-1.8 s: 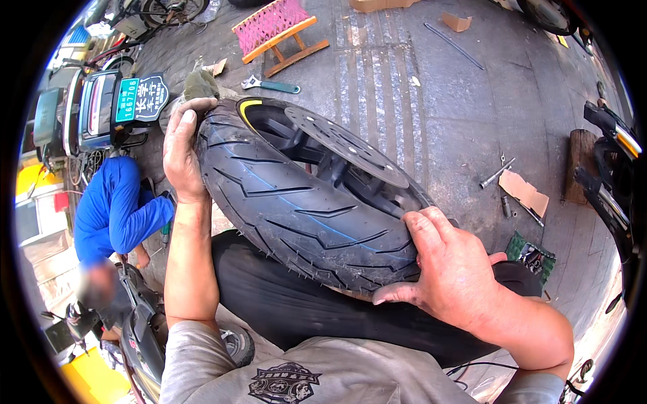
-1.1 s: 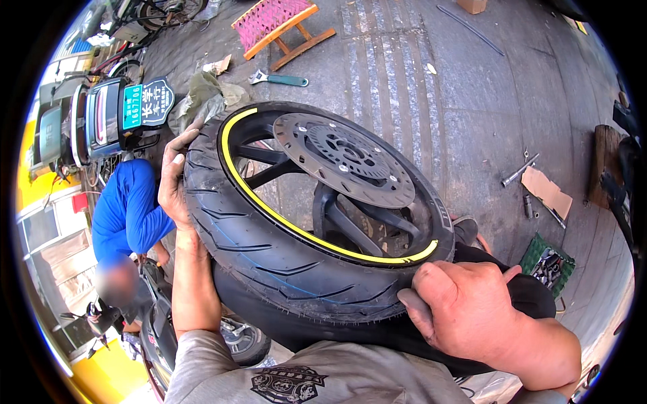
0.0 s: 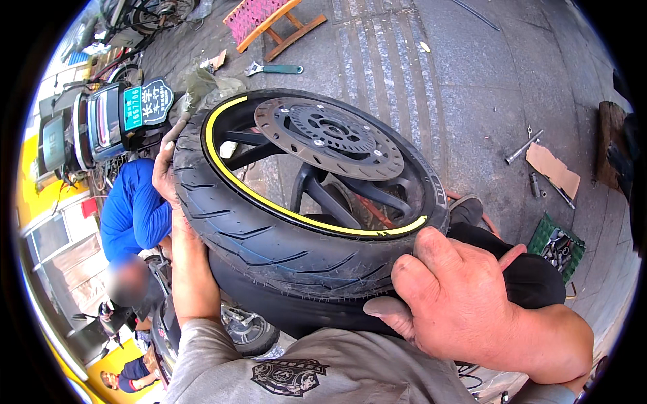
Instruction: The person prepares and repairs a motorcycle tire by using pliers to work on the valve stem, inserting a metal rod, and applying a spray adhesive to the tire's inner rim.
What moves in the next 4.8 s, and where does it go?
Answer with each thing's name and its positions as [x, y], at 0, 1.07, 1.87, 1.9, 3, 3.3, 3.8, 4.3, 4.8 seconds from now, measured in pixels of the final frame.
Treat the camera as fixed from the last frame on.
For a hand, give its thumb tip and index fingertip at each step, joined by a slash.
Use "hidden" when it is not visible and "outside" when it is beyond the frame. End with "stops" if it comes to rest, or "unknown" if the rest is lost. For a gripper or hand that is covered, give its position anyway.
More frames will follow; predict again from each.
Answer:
black motorcycle wheel with yellow rim stripe: [311, 192] [305, 190] [335, 159] [338, 153] [318, 165] [318, 163] [316, 161] stops
red rubber air hose: [376, 212] [376, 212] [401, 251] [405, 245] [477, 197] stops
left hand: [166, 143]/[185, 115] [165, 148]/[184, 121] [202, 87]/[223, 75] [205, 81]/[224, 69] [223, 76]/[243, 64] [226, 72]/[245, 61] [228, 68]/[246, 61] [229, 67]/[246, 59] [230, 64]/[249, 58]
right hand: [376, 316]/[411, 280] [383, 279]/[403, 248] [475, 132]/[489, 141] [486, 120]/[496, 132] [544, 83]/[550, 97] stops

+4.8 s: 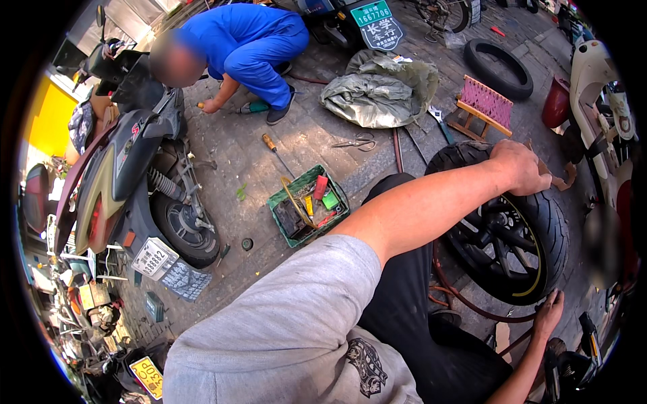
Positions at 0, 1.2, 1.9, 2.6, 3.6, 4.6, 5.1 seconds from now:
red rubber air hose: [479, 311] [471, 303] [469, 307] [470, 311] [467, 301] [472, 292] [468, 291]
left hand: [547, 179]/[528, 166] [543, 177]/[526, 166] [543, 175]/[523, 166] [543, 176]/[526, 166] [540, 165]/[526, 154] [540, 162]/[522, 152] [537, 164]/[527, 153]

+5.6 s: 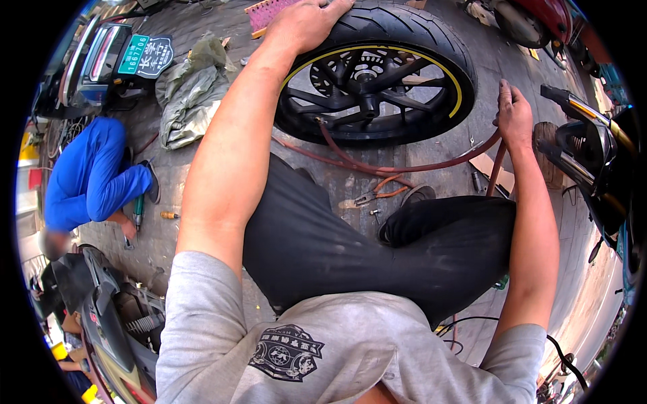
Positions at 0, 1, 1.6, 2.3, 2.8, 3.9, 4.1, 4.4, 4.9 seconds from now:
black motorcycle wheel with yellow rim stripe: [370, 79] [402, 95] [411, 92] [406, 82] [407, 80] [445, 119] [450, 126] [446, 129] [471, 130]
red rubber air hose: [409, 169] [422, 172] [424, 174] [425, 173] [425, 172] [482, 293] [481, 294] [485, 307] [438, 189]
left hand: outside/[327, 11] [415, 66]/[404, 6] [411, 64]/[398, 4] [398, 40]/[372, 8] [386, 35]/[364, 6] [418, 74]/[423, 27] [443, 89]/[462, 47] [445, 85]/[443, 20] [479, 104]/[480, 50]
right hand: [501, 81]/[501, 98] [482, 41]/[485, 37] [481, 43]/[487, 36] [484, 55]/[489, 42] [491, 60]/[492, 58] [479, 24]/[478, 20] [491, 35]/[487, 32] [478, 30]/[471, 18] [485, 34]/[477, 24]

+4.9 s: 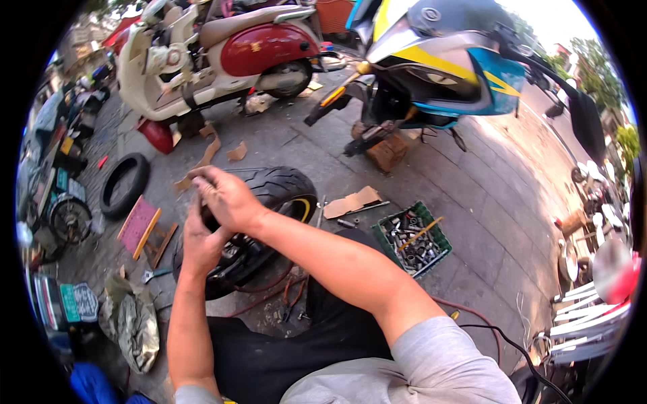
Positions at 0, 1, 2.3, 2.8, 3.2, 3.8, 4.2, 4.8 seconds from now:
black motorcycle wheel with yellow rim stripe: [248, 237] [227, 270] [228, 229] [254, 223] [248, 215] [251, 212] [247, 214] [245, 211]
red rubber air hose: [265, 288] [278, 272] [234, 282] [258, 273] [254, 268] [256, 267] [255, 270] [279, 265]
left hand: [235, 221]/[212, 186] [182, 190]/[185, 195] [186, 253]/[196, 254] [208, 228]/[213, 231] [207, 219]/[210, 227] [212, 215]/[216, 225] [213, 217]/[215, 228] [226, 216]/[237, 224]
right hand: [198, 182]/[196, 175] [204, 186]/[210, 187] [197, 176]/[207, 177] [241, 157]/[248, 160] [405, 199]/[408, 205] [536, 269]/[533, 275] [526, 266]/[533, 263] [516, 248]/[518, 251]

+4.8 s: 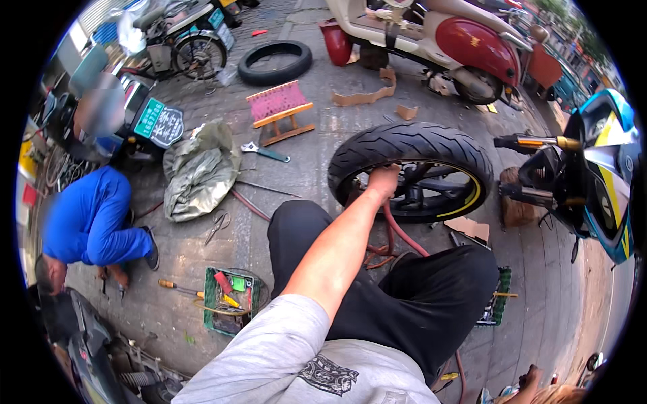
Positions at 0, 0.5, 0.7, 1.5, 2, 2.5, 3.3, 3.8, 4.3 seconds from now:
black motorcycle wheel with yellow rim stripe: [411, 174] [424, 181] [412, 180] [413, 189] [417, 187] [405, 190] [401, 191] stops
red rubber air hose: [402, 234] [424, 240] [417, 240] [431, 243] [430, 245] [417, 248] stops
left hand: [394, 164]/[396, 177] [414, 168]/[414, 165] [401, 170]/[401, 168] [417, 179]/[418, 175] [423, 181]/[425, 178] [409, 185]/[411, 181] [408, 180]/[410, 176] [405, 183]/[408, 181] [406, 179]/[408, 173]
right hand: [530, 365]/[530, 368] [536, 316]/[536, 319] [535, 296]/[536, 299] [465, 205]/[465, 197] [433, 197]/[433, 190] [426, 193]/[425, 187] stops

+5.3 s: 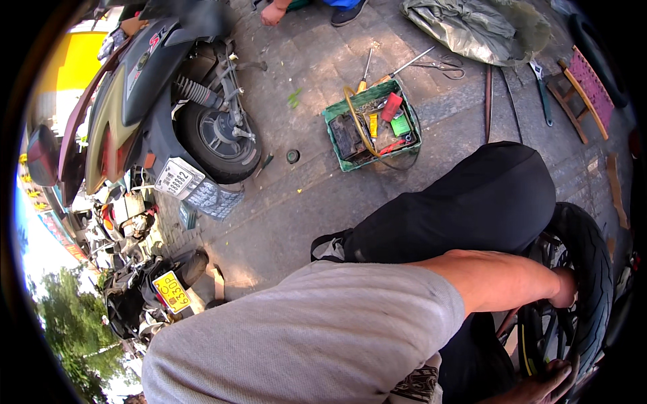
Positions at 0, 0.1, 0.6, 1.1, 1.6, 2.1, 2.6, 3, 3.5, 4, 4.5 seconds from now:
black motorcycle wheel with yellow rim stripe: [566, 303] [564, 294] [565, 299] [568, 302] [566, 302] [567, 298] [569, 290] [572, 298] [575, 296] [573, 292] [571, 292]
red rubber air hose: [506, 323] [506, 315] [506, 317] [511, 311] [511, 297] [518, 288] [521, 279] [516, 300] [515, 301] [516, 293] [514, 294]
red spray can: hidden hidden hidden hidden hidden hidden hidden hidden [529, 394] [531, 388] [529, 345]
left hand: [569, 293]/[572, 291] [568, 292]/[570, 290] [566, 293]/[574, 288] [568, 291]/[573, 286] [557, 282]/[561, 279] [579, 265]/[575, 263] [581, 259]/[576, 257] [578, 275]/[578, 273] [580, 273]/[576, 271] [582, 262]/[577, 262] [583, 262]/[578, 260]
right hand: [574, 363]/[576, 353] [572, 363]/[577, 352] [569, 366]/[575, 356] [569, 371]/[575, 360] [560, 378]/[569, 366] outside unknown

